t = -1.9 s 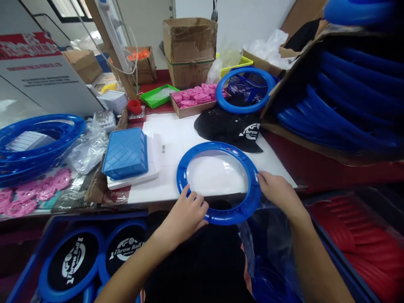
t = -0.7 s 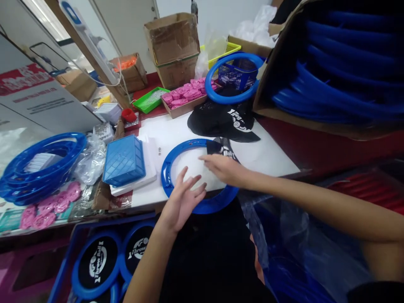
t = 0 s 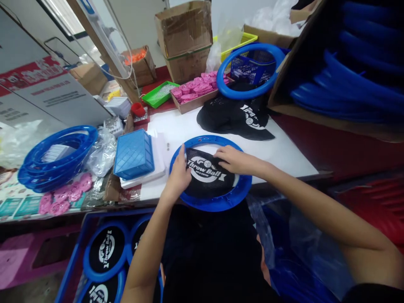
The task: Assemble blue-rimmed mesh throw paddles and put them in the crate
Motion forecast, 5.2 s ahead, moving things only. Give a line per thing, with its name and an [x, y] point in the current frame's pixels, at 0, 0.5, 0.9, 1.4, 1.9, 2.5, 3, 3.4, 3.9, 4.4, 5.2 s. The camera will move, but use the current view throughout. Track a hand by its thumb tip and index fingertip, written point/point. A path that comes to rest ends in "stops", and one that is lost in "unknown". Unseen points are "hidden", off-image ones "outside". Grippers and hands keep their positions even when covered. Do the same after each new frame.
black Throw Ball mesh disc: [209, 173] [208, 172] [204, 171] [201, 158] [202, 163] [205, 163] stops
left hand: [188, 168]/[186, 145] [197, 179]/[199, 173] [199, 155]/[197, 155] [200, 151]/[203, 150] [196, 143]/[198, 144] [194, 143]/[198, 142] [194, 144]/[199, 144] [192, 143]/[198, 143] [204, 187]/[213, 168] [200, 155]/[200, 153] [196, 150]/[200, 150]
right hand: [219, 162]/[212, 160] [221, 155]/[206, 153] [207, 155]/[206, 157] [207, 148]/[204, 143] [209, 142]/[205, 142] [211, 143]/[203, 142] [212, 144]/[203, 142] [211, 141]/[205, 141] [216, 147]/[210, 150] [220, 147]/[219, 153] [215, 142]/[215, 147]

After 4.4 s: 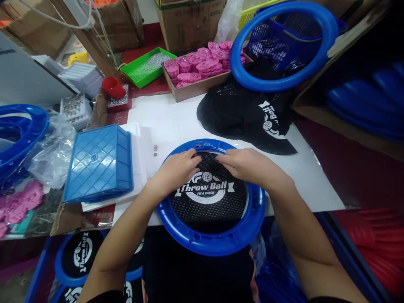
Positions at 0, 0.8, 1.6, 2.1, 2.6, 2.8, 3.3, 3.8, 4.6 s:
left hand: [198, 169]/[198, 165] [193, 162]/[198, 159] [201, 157]/[204, 153] [196, 151]/[199, 152] [197, 151]/[201, 151] [197, 149]/[201, 150] [198, 145]/[202, 148] [196, 147]/[202, 147] [195, 148]/[202, 147]
right hand: [226, 161]/[223, 167] [220, 154]/[219, 159] [217, 154]/[212, 157] [218, 153]/[209, 154] [219, 152]/[207, 153] [218, 152]/[205, 151] [218, 150]/[204, 149] stops

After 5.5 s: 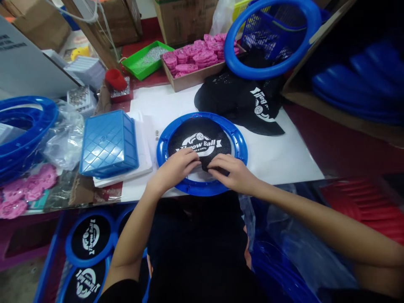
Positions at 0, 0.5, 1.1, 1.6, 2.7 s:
left hand: [200, 162]/[199, 166] [201, 160]/[200, 168] [201, 168]/[203, 166] [199, 182]/[203, 179] [199, 184]/[204, 186]
right hand: [209, 172]/[206, 171] [206, 169]/[209, 169] [211, 165]/[206, 164] [208, 180]/[206, 182] [211, 183]/[209, 187]

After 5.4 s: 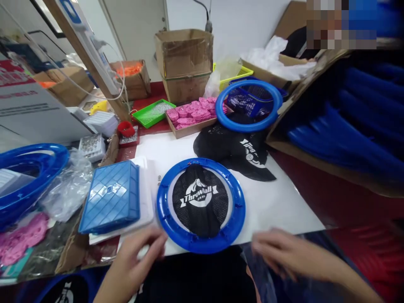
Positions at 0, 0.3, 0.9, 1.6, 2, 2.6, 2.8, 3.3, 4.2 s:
blue plastic paddle ring: [201, 205] [202, 207] [211, 203] [212, 218] [209, 221] [211, 222] [209, 221] stops
black Throw Ball mesh disc: [200, 199] [201, 201] [210, 200] [213, 211] [209, 213] [209, 217] [207, 214] stops
left hand: [174, 217]/[175, 224] [200, 172]/[200, 172] [198, 178]/[200, 177] unknown
right hand: [243, 241]/[254, 256] [209, 177]/[207, 175] [212, 174]/[211, 174] [218, 180]/[209, 180] [226, 192]/[228, 191] [212, 187]/[211, 190] [207, 189]/[203, 185] [194, 181]/[198, 182] [200, 174]/[202, 175]

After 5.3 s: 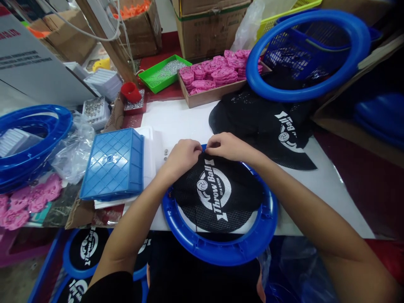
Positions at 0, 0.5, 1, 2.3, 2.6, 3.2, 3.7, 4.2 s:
blue plastic paddle ring: [220, 205] [218, 203] [219, 174] [217, 178] [218, 178] [222, 189] [230, 216] [231, 214]
black Throw Ball mesh disc: [217, 194] [218, 195] [218, 167] [215, 176] [217, 175] [220, 185] [227, 210] [228, 207]
left hand: [199, 152]/[204, 154] [212, 175]/[211, 174] [216, 196]/[217, 191] [212, 217]/[218, 219] [214, 220]/[219, 221] [187, 206]/[189, 197] [192, 185]/[195, 183] [202, 162]/[203, 165]
right hand: [207, 151]/[207, 154] [224, 158]/[221, 153] [232, 137]/[229, 138] [229, 217]/[221, 221] [230, 218]/[222, 223] [227, 240]/[215, 242] [216, 164]/[212, 161] [216, 159]/[216, 162]

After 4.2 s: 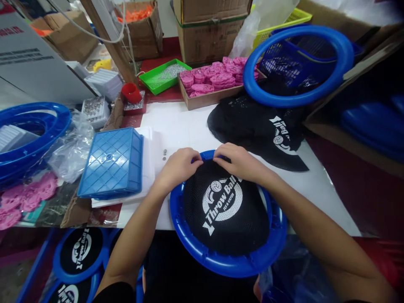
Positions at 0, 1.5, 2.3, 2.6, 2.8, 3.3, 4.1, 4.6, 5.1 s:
blue plastic paddle ring: [228, 212] [227, 212] [227, 210] [226, 217] [223, 223] [222, 223] [222, 222] [223, 222] [220, 224]
black Throw Ball mesh disc: [225, 206] [224, 203] [224, 202] [223, 208] [221, 215] [221, 214] [220, 212] [220, 213] [217, 215]
left hand: [200, 162]/[201, 165] [199, 160]/[200, 163] [211, 156]/[212, 159] [206, 164]/[206, 168] [201, 168]/[201, 171] [208, 165]/[208, 168] [207, 162]/[207, 165] [209, 163]/[211, 164] [202, 170]/[196, 174]
right hand: [214, 159]/[215, 162] [218, 155]/[217, 158] [219, 156]/[217, 158] [227, 157]/[224, 159] [227, 165]/[226, 166] [222, 165]/[224, 168] [223, 162]/[224, 165] [225, 163]/[224, 165] [220, 170]/[220, 164]

